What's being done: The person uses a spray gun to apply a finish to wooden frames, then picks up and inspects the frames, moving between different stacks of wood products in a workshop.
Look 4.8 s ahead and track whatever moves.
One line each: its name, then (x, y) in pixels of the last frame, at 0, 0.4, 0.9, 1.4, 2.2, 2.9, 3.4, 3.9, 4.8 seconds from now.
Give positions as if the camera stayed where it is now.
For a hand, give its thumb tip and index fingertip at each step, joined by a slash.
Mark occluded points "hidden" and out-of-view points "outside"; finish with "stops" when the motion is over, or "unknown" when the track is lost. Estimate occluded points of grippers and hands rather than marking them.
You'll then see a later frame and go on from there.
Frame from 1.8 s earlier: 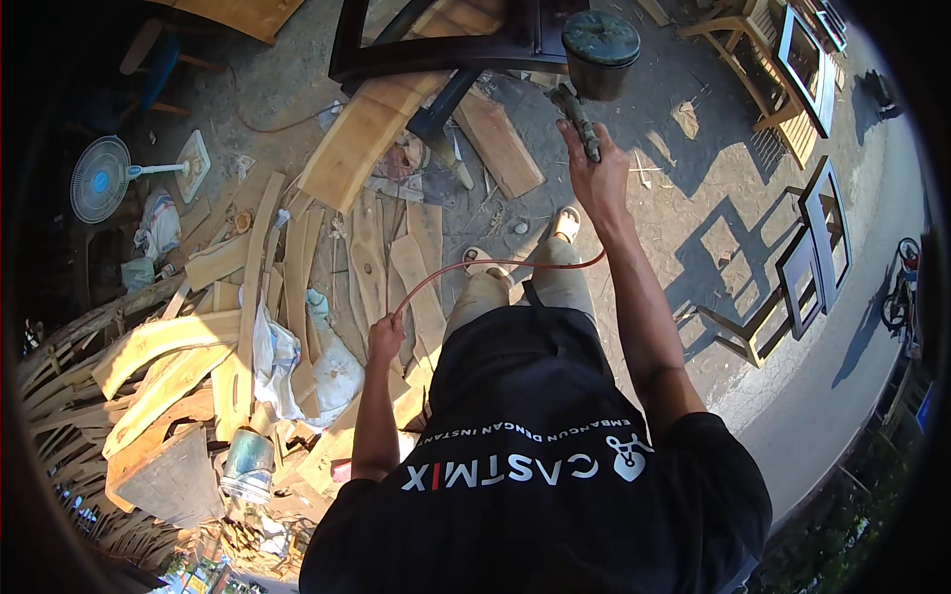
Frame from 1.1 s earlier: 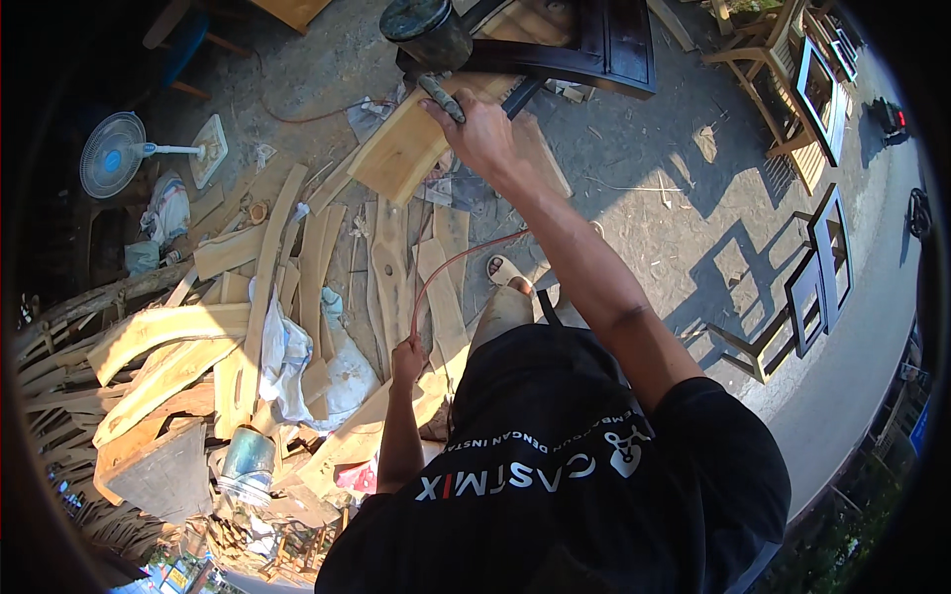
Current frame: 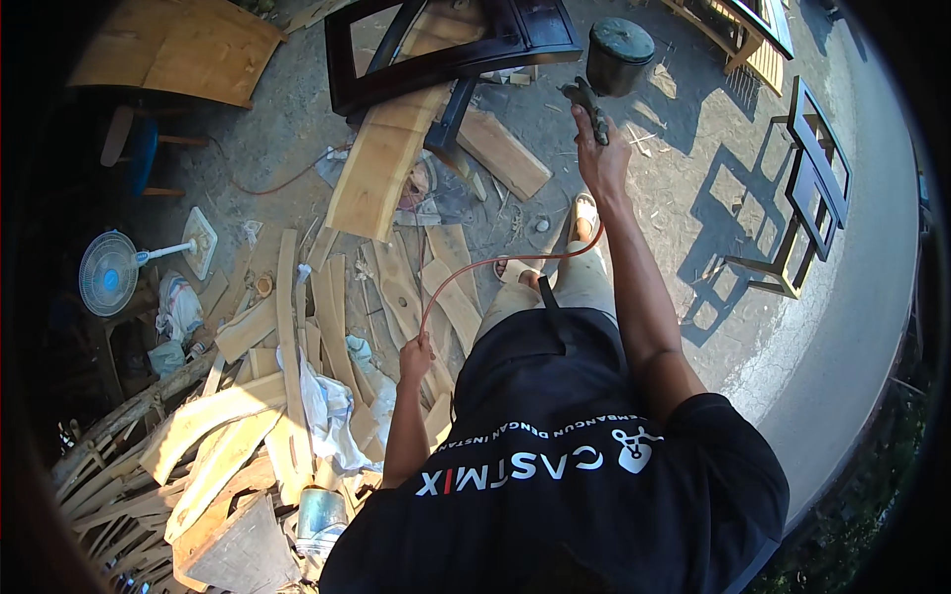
spray gun with paint cup: (600, 83) (458, 96) (384, 112) (661, 111) outside (639, 18) (676, 65) (720, 62) outside
red air hose: (490, 260) (450, 278) (436, 285) (522, 260) (622, 154) (650, 159) (653, 165) (680, 184) (570, 18)
left hand: (427, 333)/(431, 348) (427, 357)/(432, 371) (430, 367)/(436, 381) (434, 330)/(436, 347) (527, 274)/(527, 292) (556, 260)/(551, 269) (562, 262)/(557, 273) (519, 295)/(496, 284) (208, 254)/(192, 262)
right hand: (574, 111)/(584, 127) (447, 142)/(464, 142) (389, 158)/(415, 157) (630, 133)/(628, 149) outside/(632, 23) (662, 40)/(663, 61) (695, 87)/(689, 93) (728, 80)/(723, 90) outside

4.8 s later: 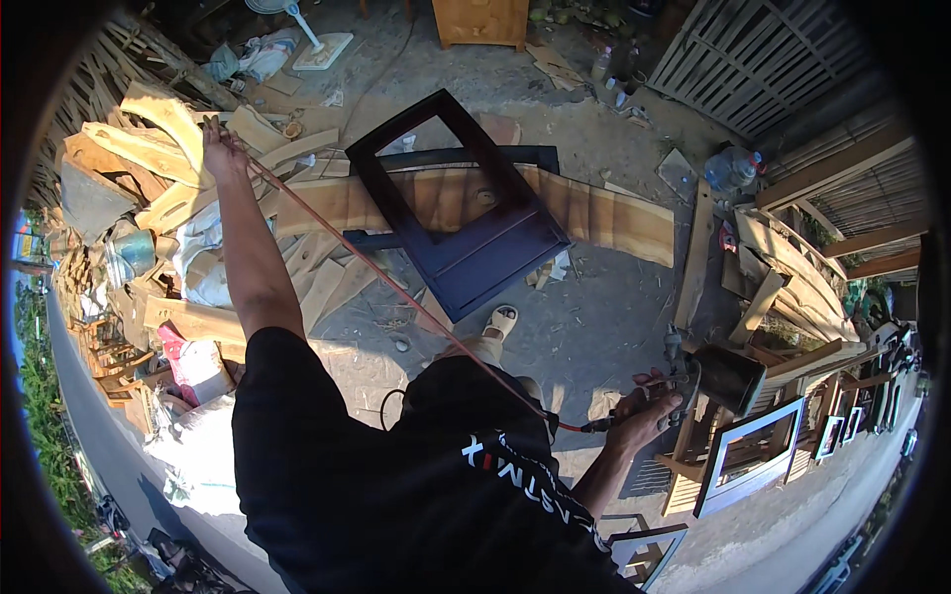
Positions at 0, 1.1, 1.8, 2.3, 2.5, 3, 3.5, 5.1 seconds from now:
spray gun with paint cup: (698, 377) (794, 219) (648, 161) (596, 155) (567, 113) (601, 173) (539, 101) (502, 80)
red air hose: (409, 300) (727, 267) (727, 205) (694, 195) (670, 187) (628, 116) (650, 139) (629, 103)
left hand: (219, 126)/(214, 117) (732, 233)/(729, 226) (697, 202)/(692, 195) (674, 223)/(660, 221) (678, 279)/(670, 278) (659, 352)/(656, 353) (677, 335)/(676, 338) (704, 272)/(703, 273)
right hand: (683, 399)/(657, 372) (791, 241)/(780, 249) (679, 187)/(671, 190) (618, 178)/(611, 184) (585, 142)/(581, 150) (635, 188)/(624, 190) (566, 120)/(560, 127) (530, 94)/(519, 99)

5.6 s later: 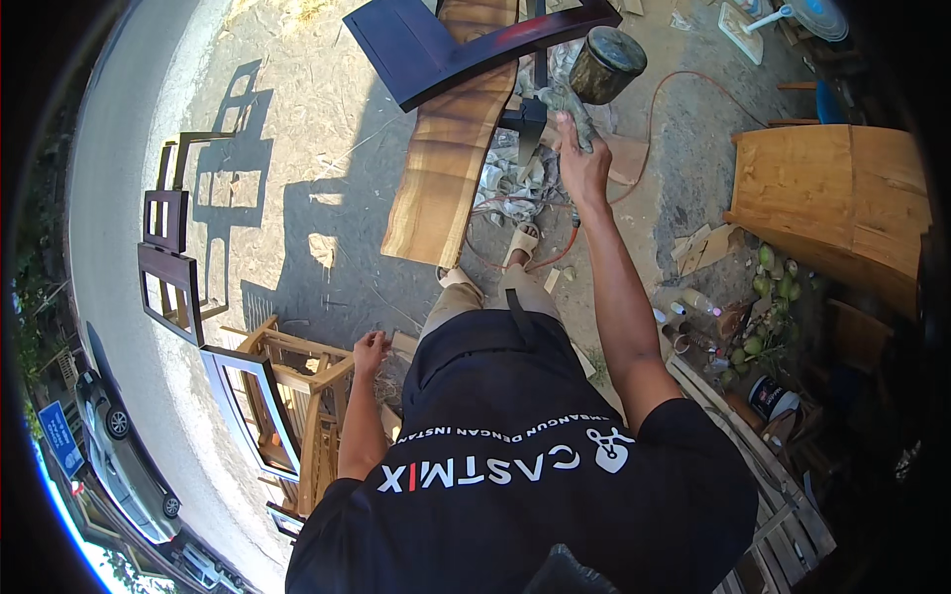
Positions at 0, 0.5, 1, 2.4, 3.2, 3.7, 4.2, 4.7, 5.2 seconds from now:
spray gun with paint cup: (585, 89) (467, 128) (578, 100) (554, 90) (555, 67) (692, 48) (708, 30) (708, 62) (624, 69)
red air hose: (562, 252) (588, 217) (534, 258) (580, 238) (565, 251) (661, 190) (715, 157) (715, 171) (697, 154)
left hand: (382, 330)/(385, 332) (357, 348)/(361, 349) (366, 338)/(369, 341) (397, 329)/(399, 332) (373, 323)/(376, 327) (412, 333)/(416, 338) (478, 328)/(477, 334) (475, 320)/(473, 327) (467, 331)/(467, 336)
right hand: (561, 116)/(560, 132) (448, 172)/(456, 174) (548, 119)/(544, 128) (542, 131)/(548, 133) (535, 103)/(548, 108) (670, 58)/(670, 73) (704, 46)/(691, 55) (702, 79)/(691, 84) (623, 108)/(623, 111)

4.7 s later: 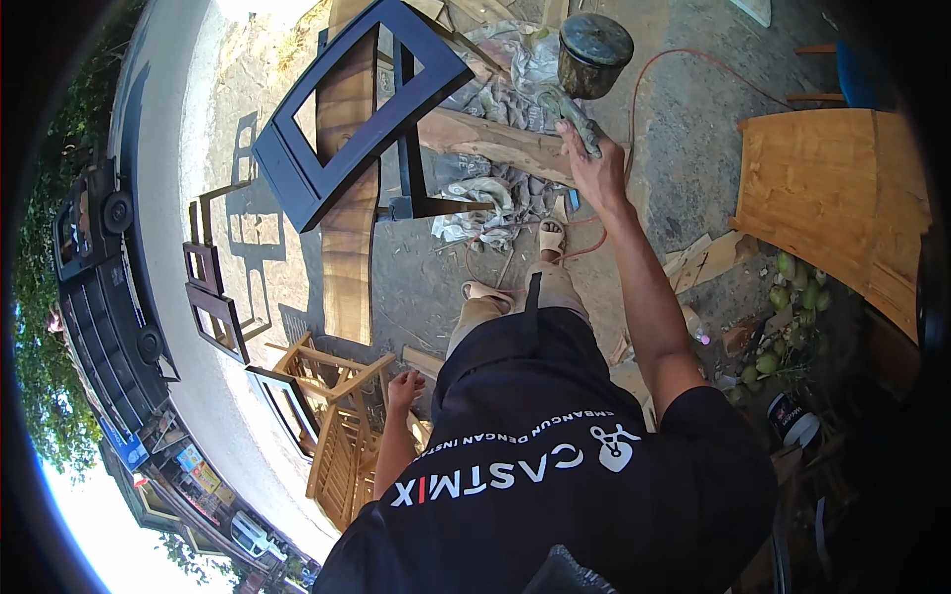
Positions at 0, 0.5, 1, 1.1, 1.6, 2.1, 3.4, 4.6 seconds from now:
spray gun with paint cup: (580, 88) (431, 171) (303, 268) (279, 267) (289, 276) (362, 312) (630, 86) outside
red air hose: (588, 249) (534, 251) (382, 345) (364, 375) (358, 383) (389, 389) (625, 289) (614, 39)
left hand: (415, 371)/(419, 373) (419, 374)/(424, 375) (395, 384)/(401, 383) (388, 387)/(394, 387) (393, 378)/(400, 378) (380, 363)/(387, 363) (487, 347)/(490, 347) (612, 306)/(613, 312)
right hand: (560, 126)/(564, 126) (432, 225)/(449, 215) (315, 302)/(334, 293) (288, 299)/(309, 282) (298, 307)/(320, 292) (359, 333)/(382, 317) (642, 124)/(624, 134) outside

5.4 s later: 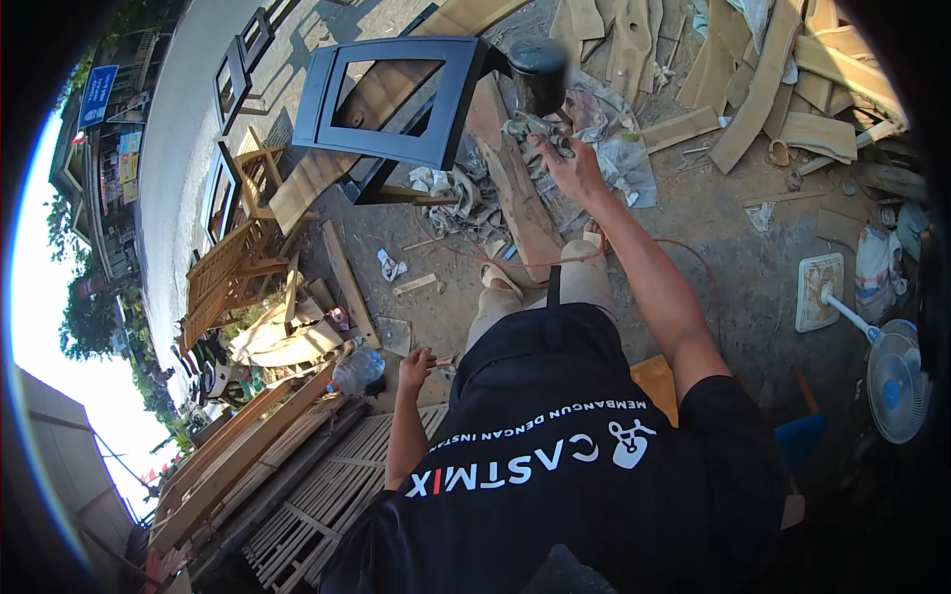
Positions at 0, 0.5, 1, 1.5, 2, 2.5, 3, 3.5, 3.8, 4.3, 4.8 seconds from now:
spray gun with paint cup: (539, 107) (581, 51) (529, 134) (538, 30) (459, 30) (340, 30) (373, 35) (383, 69) (313, 80) (309, 208) (299, 284)
red air hose: (557, 263) (579, 243) (575, 250) (569, 244) (527, 251) (477, 211) (462, 221) (440, 252) (386, 242) (363, 314) (354, 310)
left hand: (427, 349)/(430, 349) (446, 360)/(450, 362) (440, 350)/(443, 351) (441, 343)/(447, 344) (445, 345)/(451, 346) (463, 369)/(471, 370) (440, 363)/(448, 364) (414, 342)/(422, 342) (409, 352)/(417, 352) (433, 346)/(443, 344) (434, 353)/(445, 351)
right hand: (535, 147)/(539, 146) (565, 75)/(569, 95) (536, 173)/(538, 165) (525, 64)/(544, 69) (443, 63)/(485, 61) (335, 57)/(372, 48) (368, 64)/(406, 56) (371, 98)/(411, 88) (308, 112)/(342, 98) (327, 245)/(333, 240) (318, 307)/(318, 289)

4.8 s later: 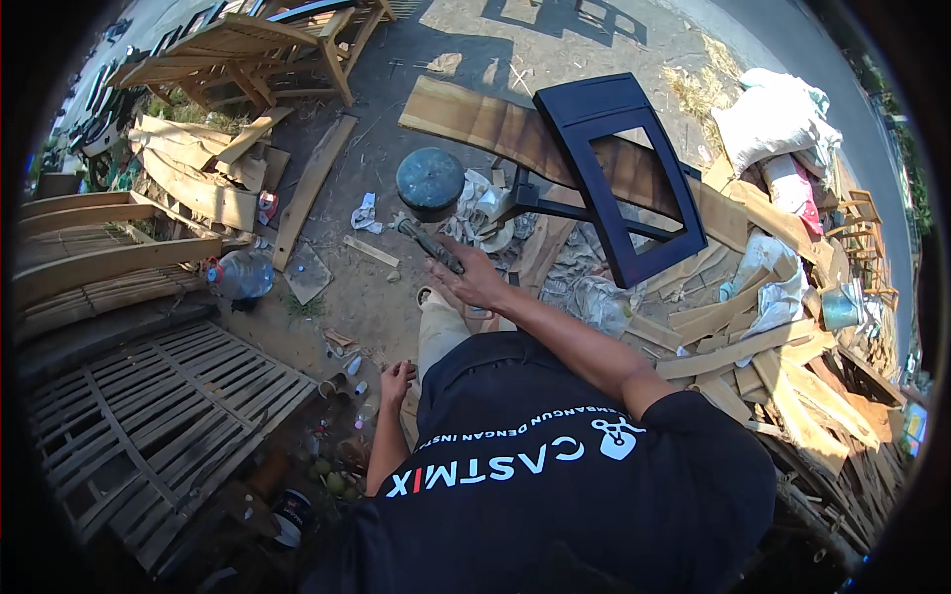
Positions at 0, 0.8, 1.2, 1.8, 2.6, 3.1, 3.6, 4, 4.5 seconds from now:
spray gun with paint cup: (425, 214) (248, 112) (244, 146) (257, 173) (258, 172) (260, 169) (255, 172) stops
red air hose: (478, 316) (284, 214) (290, 212) (307, 224) (307, 220) (308, 223) (314, 208) stops
left hand: (406, 360)/(411, 363) (312, 292)/(317, 295) (330, 252)/(318, 265) (331, 250)/(318, 258) unknown
right hand: (432, 266)/(435, 240) (248, 137)/(256, 139) (253, 162)/(262, 157) (263, 182)/(266, 178) (265, 179)/(269, 173) (268, 177)/(274, 171) (266, 170)/(268, 168) (258, 168)/(263, 157) (389, 192)/(402, 196)

